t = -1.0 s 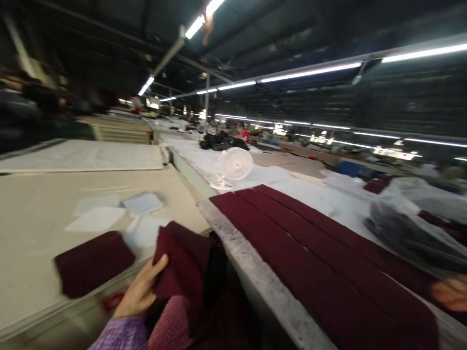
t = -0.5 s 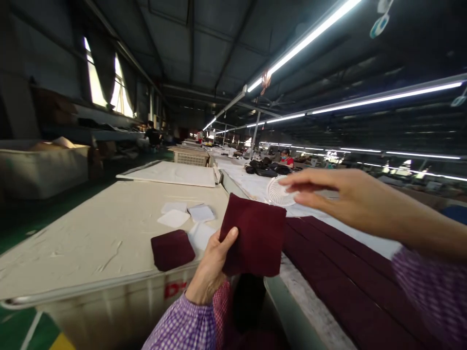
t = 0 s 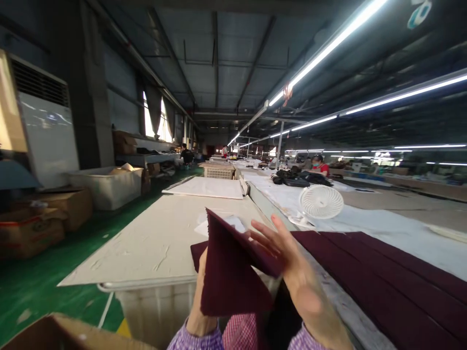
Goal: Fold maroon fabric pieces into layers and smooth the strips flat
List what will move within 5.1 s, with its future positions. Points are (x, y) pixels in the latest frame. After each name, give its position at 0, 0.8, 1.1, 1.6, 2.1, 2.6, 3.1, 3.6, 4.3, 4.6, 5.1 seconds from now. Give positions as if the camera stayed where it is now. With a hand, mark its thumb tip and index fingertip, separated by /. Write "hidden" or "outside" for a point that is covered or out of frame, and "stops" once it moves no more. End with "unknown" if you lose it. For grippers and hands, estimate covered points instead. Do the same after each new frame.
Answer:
stack of maroon fabric pieces: (232, 267) (324, 336) outside outside outside outside outside outside outside outside outside
right hand: (310, 287)/(273, 215) (338, 319)/(344, 295) outside/(386, 339) outside outside outside outside outside outside outside outside

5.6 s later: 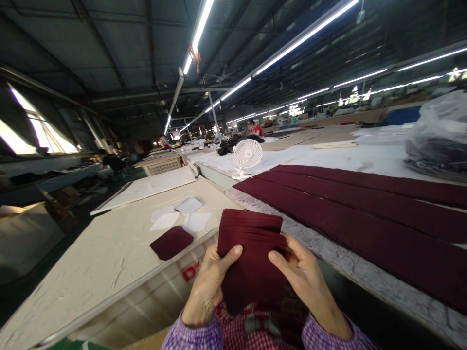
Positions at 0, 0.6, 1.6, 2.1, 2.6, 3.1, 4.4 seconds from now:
stack of maroon fabric pieces: (252, 260) (253, 263) (252, 266) (253, 269) (252, 271) (253, 272) (251, 278)
left hand: (245, 247)/(246, 241) (247, 248)/(246, 241) (246, 250)/(247, 244) (247, 248)/(247, 241) (246, 250)/(247, 245) (246, 251)/(248, 243) (246, 257)/(248, 244)

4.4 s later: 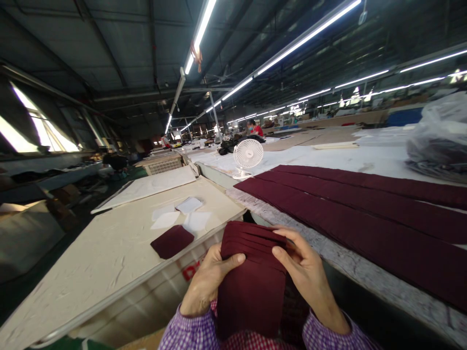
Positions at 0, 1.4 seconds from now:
left hand: (247, 255)/(250, 243) (213, 229)/(229, 225)
right hand: (275, 246)/(274, 235) (262, 251)/(254, 247)

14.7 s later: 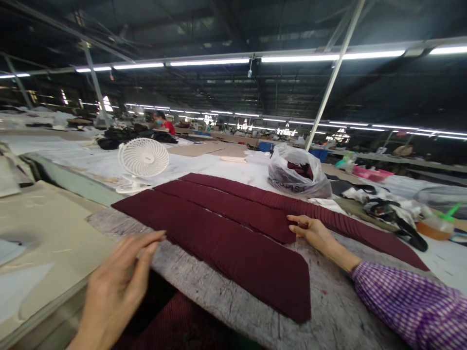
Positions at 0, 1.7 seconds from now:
right hand: (290, 226)/(285, 218) (407, 238)/(411, 239)

